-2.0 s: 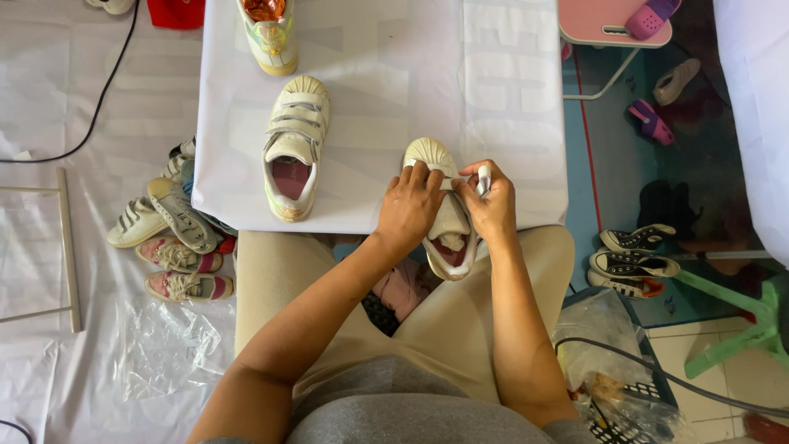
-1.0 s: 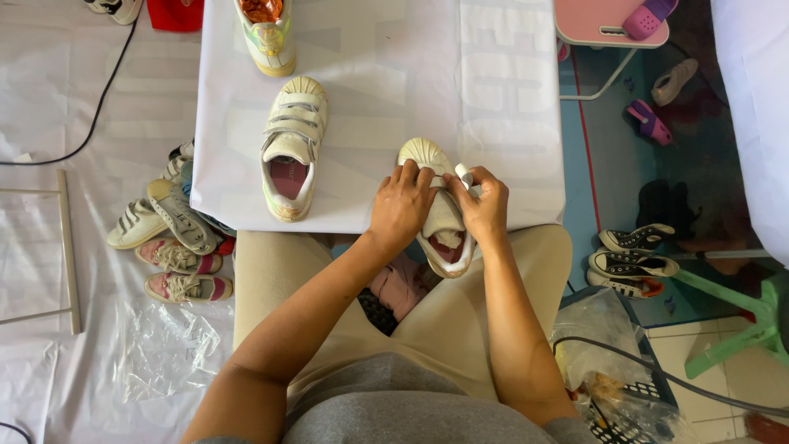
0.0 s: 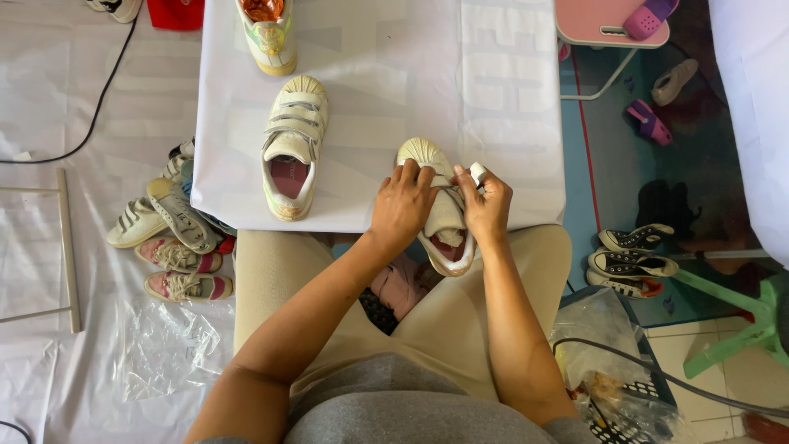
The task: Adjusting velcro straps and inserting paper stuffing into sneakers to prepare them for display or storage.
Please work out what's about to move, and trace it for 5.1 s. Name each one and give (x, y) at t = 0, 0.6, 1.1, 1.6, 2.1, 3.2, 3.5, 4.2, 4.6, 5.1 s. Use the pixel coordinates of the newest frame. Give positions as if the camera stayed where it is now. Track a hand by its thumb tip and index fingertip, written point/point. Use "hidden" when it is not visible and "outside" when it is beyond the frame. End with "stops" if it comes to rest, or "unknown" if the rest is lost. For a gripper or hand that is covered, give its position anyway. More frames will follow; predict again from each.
right hand: (456, 170)/(454, 184) (463, 169)/(459, 188) (462, 166)/(465, 188) (450, 170)/(464, 188) (452, 169)/(461, 192) (445, 193)/(455, 186) (456, 190)/(460, 178) (469, 173)/(476, 149) (439, 185)/(461, 145) (441, 190)/(463, 157)

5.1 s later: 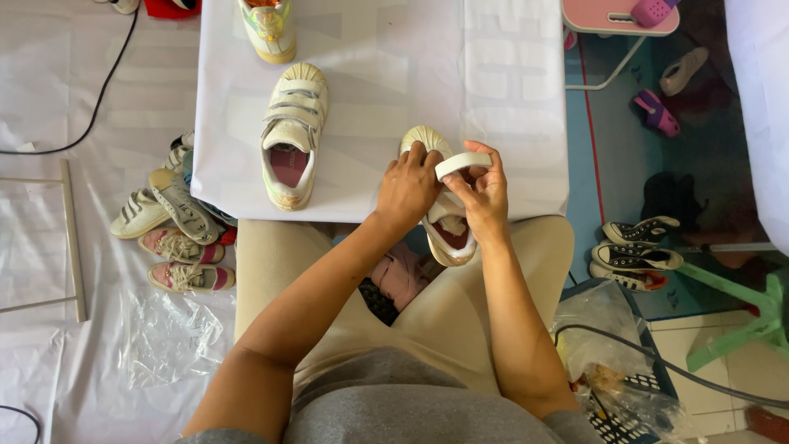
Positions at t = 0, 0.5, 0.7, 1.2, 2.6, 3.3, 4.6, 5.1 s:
left hand: (441, 176)/(432, 165) (422, 187)/(435, 161) (423, 189)/(433, 158) (421, 190)/(432, 162) (419, 189)/(434, 159) (419, 189)/(411, 162) (431, 185)/(431, 170) (418, 192)/(421, 177)
right hand: (446, 181)/(468, 148) (433, 186)/(458, 145) (435, 186)/(453, 150) (420, 186)/(431, 175) (467, 168)/(454, 142) (459, 168)/(450, 143) (452, 171)/(440, 144) (448, 176)/(434, 163)

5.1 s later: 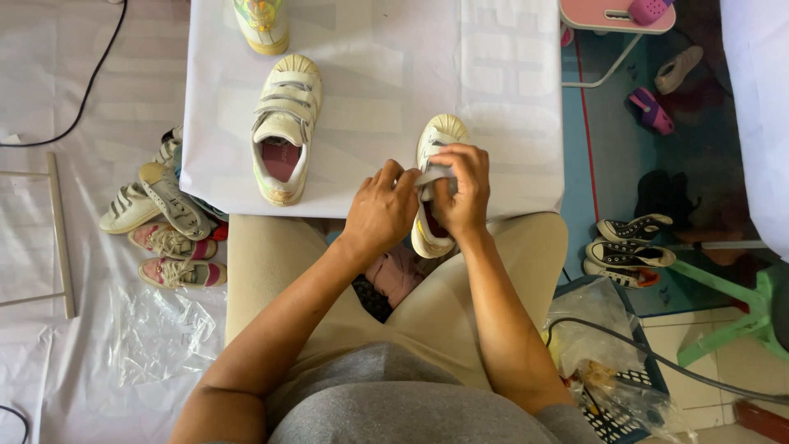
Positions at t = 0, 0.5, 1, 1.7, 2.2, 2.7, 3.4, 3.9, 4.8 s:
white shell-toe velcro sneaker: (439, 186) (440, 186) (440, 187) (440, 188) (440, 186) (435, 182) (427, 174) (421, 169) (426, 152)
left hand: (413, 188)/(417, 173) (432, 197)/(426, 186) (437, 204)/(428, 190) (432, 211)/(424, 196) (418, 197)/(426, 202) (422, 186)/(453, 177) (412, 203)/(419, 158) (390, 188)/(413, 152) (405, 183)/(417, 147)
right hand: (444, 172)/(429, 158) (460, 165)/(439, 141) (465, 167)/(442, 147) (458, 160)/(443, 149) (450, 163)/(450, 144) (445, 170)/(437, 153) (446, 163)/(438, 151) (455, 145)/(436, 126) (431, 128)/(431, 99)

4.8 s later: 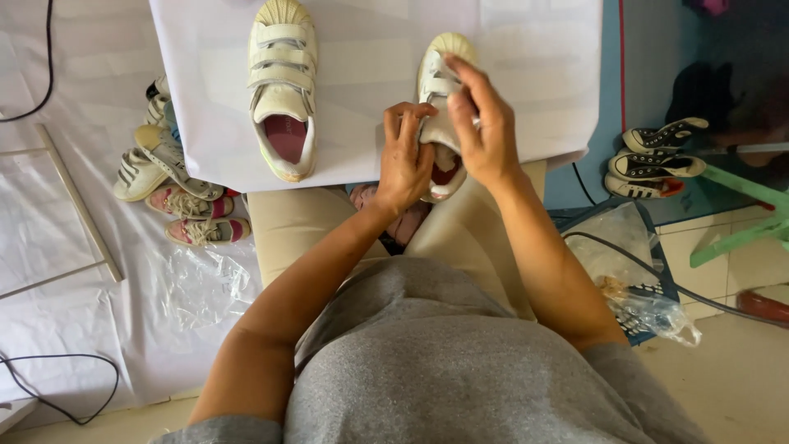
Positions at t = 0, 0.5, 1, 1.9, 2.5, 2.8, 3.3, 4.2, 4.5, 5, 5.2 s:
white shell-toe velcro sneaker: (444, 118) (454, 115) (458, 118) (459, 115) (454, 120) (446, 128) (441, 134) (437, 134) (436, 130) (440, 133) (443, 132)
left hand: (420, 149)/(432, 110) (430, 144)/(439, 105) (425, 127)/(432, 107) (420, 126)/(425, 100) (419, 134)/(422, 105) (408, 147)/(405, 120) (402, 155)/(397, 127) (403, 134)/(405, 121) (407, 133)/(405, 118) (405, 127)/(406, 135) (403, 126)/(405, 133)
right hand: (450, 97)/(449, 56) (453, 119)/(456, 84) (454, 123)/(439, 109) (445, 116)/(445, 105) (443, 122)/(441, 110) (421, 131)/(421, 113) (408, 139)/(410, 125) (423, 138)/(421, 118) stops

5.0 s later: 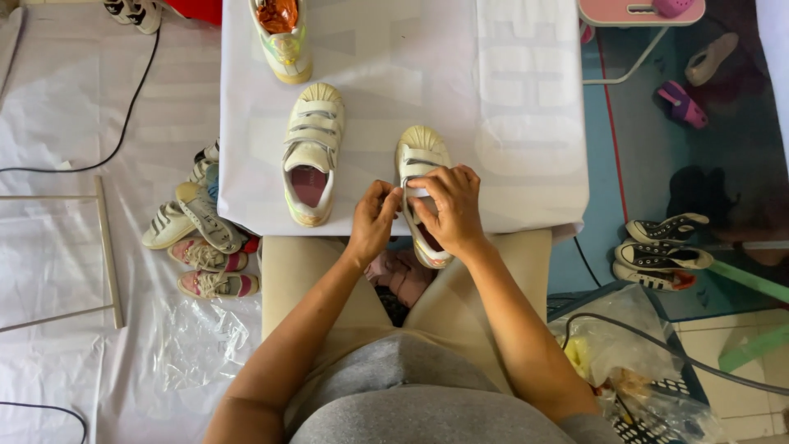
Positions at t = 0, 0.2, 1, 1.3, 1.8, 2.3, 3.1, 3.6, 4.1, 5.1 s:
left hand: (398, 191)/(400, 198) (396, 189)/(399, 196) (386, 183)/(397, 191) (394, 183)/(398, 196) (366, 179)/(373, 192) (362, 174)/(376, 177) (394, 187)/(399, 194) (392, 190)/(396, 197) (397, 191)/(403, 202) (401, 198)/(401, 186)
right hand: (409, 200)/(409, 183) (408, 199)/(411, 184) (413, 196)/(427, 153) (409, 194)/(426, 149) (415, 192)/(432, 150) (415, 195)/(432, 162) (421, 192)/(406, 176) (402, 204)/(408, 186) (411, 200)/(411, 186) (406, 206)/(416, 177)

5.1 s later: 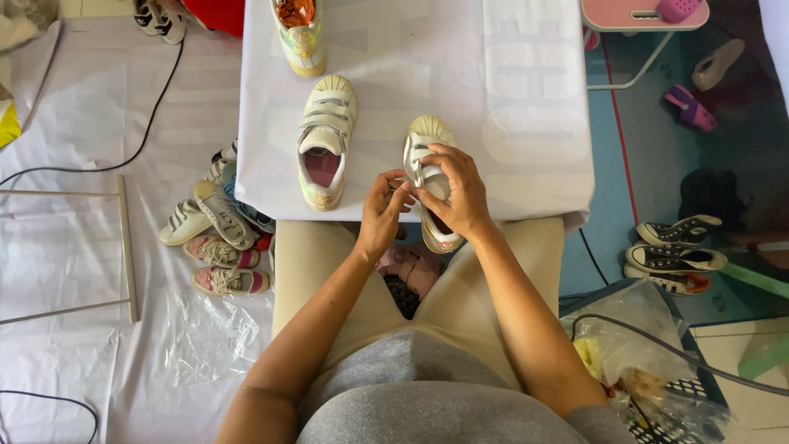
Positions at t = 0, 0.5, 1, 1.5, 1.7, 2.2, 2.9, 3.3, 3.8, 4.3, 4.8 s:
left hand: (406, 184)/(406, 174) (431, 212)/(411, 179) (429, 213)/(415, 171) (427, 215)/(418, 171) (427, 215)/(418, 171) (425, 216)/(417, 168) (440, 179)/(455, 159) (439, 178)/(453, 152) (439, 179)/(450, 157) (414, 172)/(416, 154) (420, 182)/(410, 167)
right hand: (411, 190)/(421, 162) (432, 174)/(422, 164) (435, 176)/(431, 166) (434, 180)/(431, 163) (437, 186)/(437, 155) (436, 181)/(441, 163) (448, 182)/(455, 154) (448, 182)/(460, 153) (451, 180)/(452, 166) (444, 183)/(447, 170) (443, 183)/(447, 169)

